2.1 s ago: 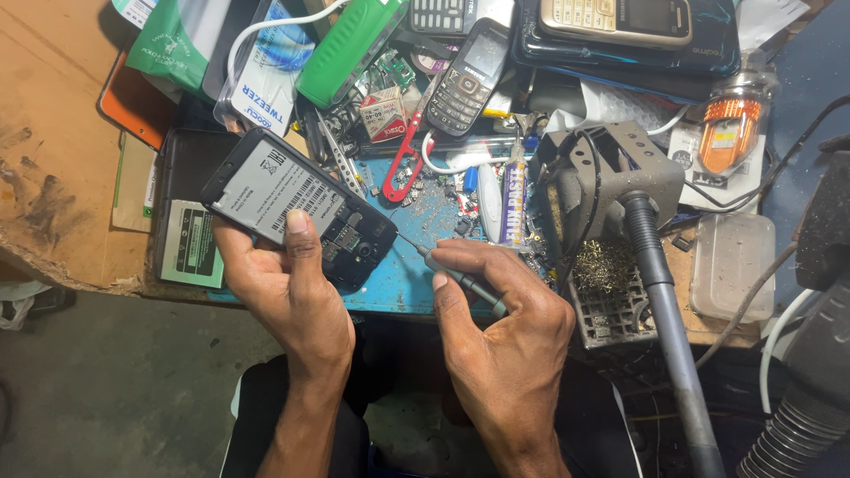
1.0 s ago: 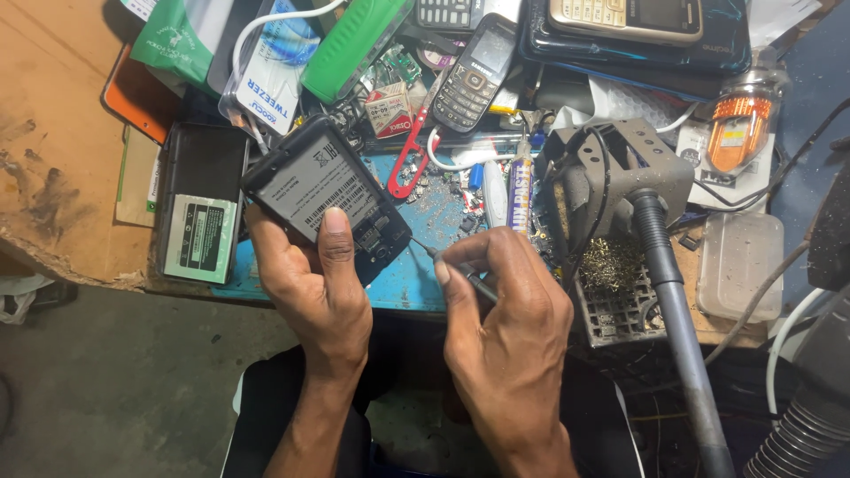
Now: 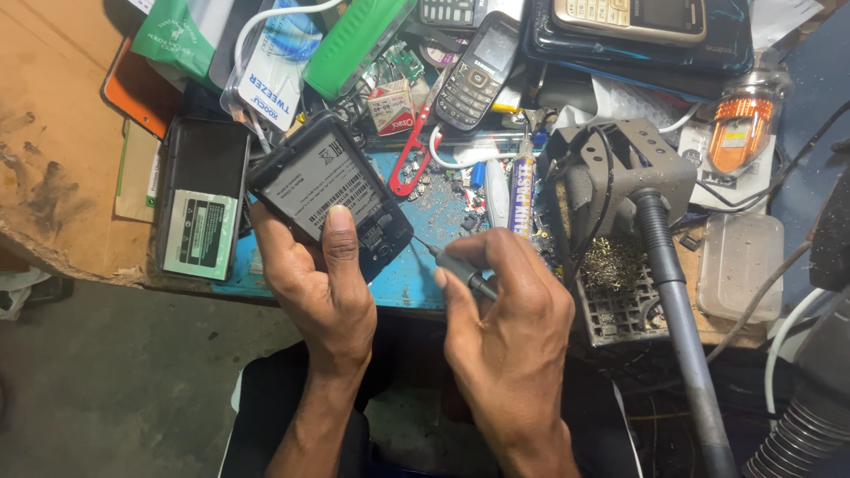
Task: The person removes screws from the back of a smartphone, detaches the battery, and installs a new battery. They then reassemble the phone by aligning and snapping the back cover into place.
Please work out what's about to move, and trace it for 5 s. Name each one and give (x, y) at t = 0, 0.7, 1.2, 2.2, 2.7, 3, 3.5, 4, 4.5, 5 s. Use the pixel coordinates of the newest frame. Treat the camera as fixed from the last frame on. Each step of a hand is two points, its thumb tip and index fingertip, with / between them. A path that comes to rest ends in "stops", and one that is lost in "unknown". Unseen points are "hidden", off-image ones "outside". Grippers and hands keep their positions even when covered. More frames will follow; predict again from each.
right hand: (442, 262)/(452, 247) (444, 276)/(444, 262) (444, 261)/(457, 260) (442, 270)/(454, 258) (434, 264)/(452, 255) (438, 273)/(448, 254) (434, 265)/(449, 249) (440, 257)/(456, 262) (437, 271)/(449, 255) (444, 257)/(458, 268)

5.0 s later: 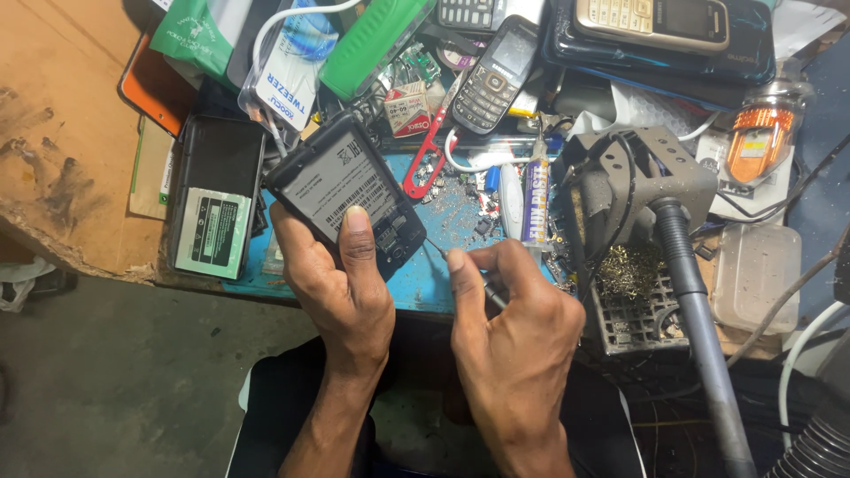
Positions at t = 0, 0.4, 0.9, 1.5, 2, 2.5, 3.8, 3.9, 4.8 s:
black smartphone with white barcode label: (345, 198) (345, 196) (345, 198) (339, 200) (338, 200) (337, 202) (318, 206) stops
gray precision screwdriver: (482, 283) (474, 280) (478, 281) (477, 277) (479, 273) (486, 275) (448, 302) (447, 301) (430, 312)
left hand: (355, 214)/(326, 178) (354, 214)/(322, 177) (356, 214)/(327, 174) (341, 211)/(302, 172) (344, 212)/(301, 172) (338, 214)/(301, 173) (312, 210)/(270, 175) (315, 212)/(270, 176) (319, 212)/(273, 179)
right hand: (459, 259)/(473, 269) (453, 284)/(458, 263) (448, 259)/(460, 259) (456, 279)/(467, 240) (451, 264)/(458, 253) (460, 253)/(468, 255) (432, 312)/(424, 292) (432, 312)/(424, 292) (414, 320)/(408, 295)

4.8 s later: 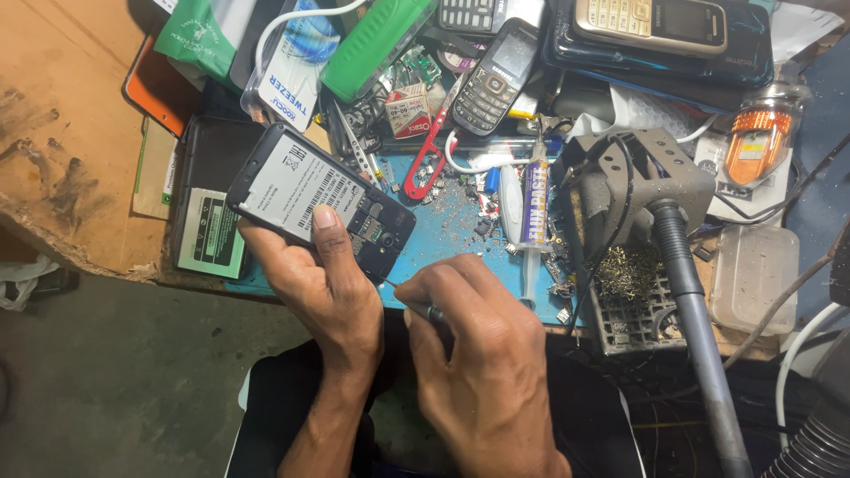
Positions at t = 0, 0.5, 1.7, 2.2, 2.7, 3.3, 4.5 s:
gray precision screwdriver: (432, 312) (427, 318) (474, 302) (483, 270) stops
left hand: (322, 212)/(277, 179) (325, 216)/(282, 185) (326, 213)/(285, 179) (329, 212)/(288, 178) (332, 215)/(287, 179) (332, 213)/(290, 180) (338, 214)/(293, 185)
right hand: (416, 319)/(410, 294) (399, 306)/(407, 296) (434, 276)/(444, 274) (464, 269)/(476, 251) (457, 267)/(469, 253) (461, 270)/(469, 256) (463, 277)/(463, 252)

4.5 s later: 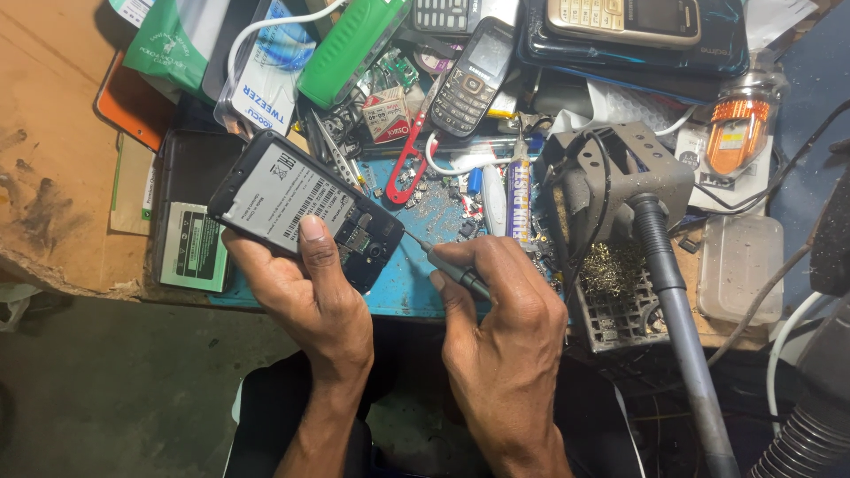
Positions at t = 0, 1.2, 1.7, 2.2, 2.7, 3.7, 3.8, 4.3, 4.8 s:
black smartphone with white barcode label: (307, 211) (312, 205) (314, 200) (308, 213) (323, 221) (312, 218) (311, 219) (313, 222) (317, 216)
gray precision screwdriver: (461, 275) (456, 275) (460, 272) (478, 268) (479, 266) (471, 283) stops
left hand: (312, 222)/(266, 194) (320, 226)/(274, 193) (322, 221)/(283, 190) (309, 220)/(276, 189) (318, 220)/(294, 178) (298, 216)/(280, 186) (299, 219)/(280, 185) (299, 221)/(284, 189) (316, 215)/(294, 171)
right hand: (444, 280)/(442, 255) (444, 277)/(434, 247) (429, 258)/(444, 244) (455, 252)/(466, 245) (452, 269)/(470, 236) (458, 284)/(475, 285) (459, 283)/(477, 284) (453, 290)/(468, 280) (442, 268)/(470, 270)

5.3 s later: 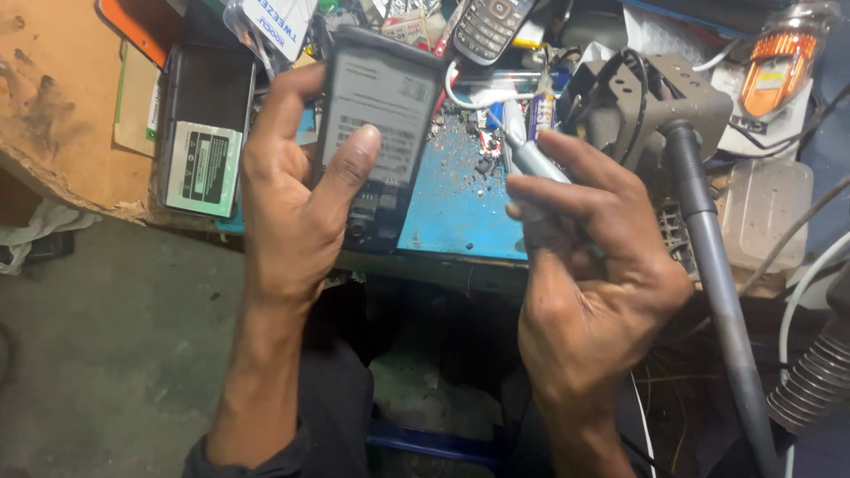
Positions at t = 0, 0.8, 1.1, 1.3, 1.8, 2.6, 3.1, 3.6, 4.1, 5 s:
black smartphone with white barcode label: (375, 143) (450, 164) (431, 159) (401, 155) (321, 159) (333, 153) (334, 150) (337, 151) (332, 156) (331, 157)
gray precision screwdriver: (537, 162) (545, 249) (525, 250) (506, 248) (517, 226) (499, 223) (489, 215) (494, 211) (502, 221) (480, 237)
left hand: (375, 134)/(353, 81) (308, 161)/(363, 93) (455, 192)/(404, 115) (419, 186)/(382, 135) (345, 160)/(284, 124) (359, 158)/(295, 121) (361, 162)/(302, 122) (363, 160)/(300, 120) (351, 157)/(292, 122) (350, 161)/(294, 127)
right hand: (526, 197)/(521, 185) (515, 203)/(493, 193) (494, 214)/(470, 194) (459, 219)/(443, 195) (498, 224)/(499, 195) (485, 227)/(477, 196) (472, 221)/(464, 189) (461, 195)/(478, 197) (489, 222)/(479, 197) (470, 244)/(457, 223)

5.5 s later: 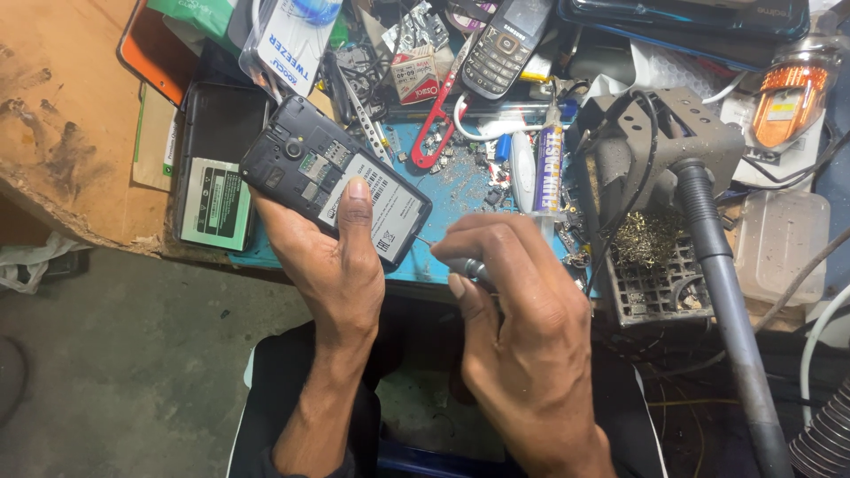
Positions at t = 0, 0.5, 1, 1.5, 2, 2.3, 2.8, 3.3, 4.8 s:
gray precision screwdriver: (469, 268) (475, 266) (479, 269) (498, 261) (472, 291) (471, 293) (465, 296) (463, 298) (530, 271)
left hand: (356, 185)/(303, 156) (360, 185)/(302, 153) (359, 186)/(301, 154) (355, 186)/(289, 153) (353, 186)/(293, 155) (355, 185)/(290, 153) (355, 188)/(287, 155) (357, 192)/(284, 159) (353, 185)/(291, 141)
right hand: (455, 280)/(447, 253) (447, 261)/(461, 249) (450, 261)/(467, 255) (482, 259)/(484, 239) (454, 297)/(450, 276) (451, 296)/(446, 278) (449, 299)/(438, 283) (451, 300)/(440, 277) (505, 264)/(521, 254)

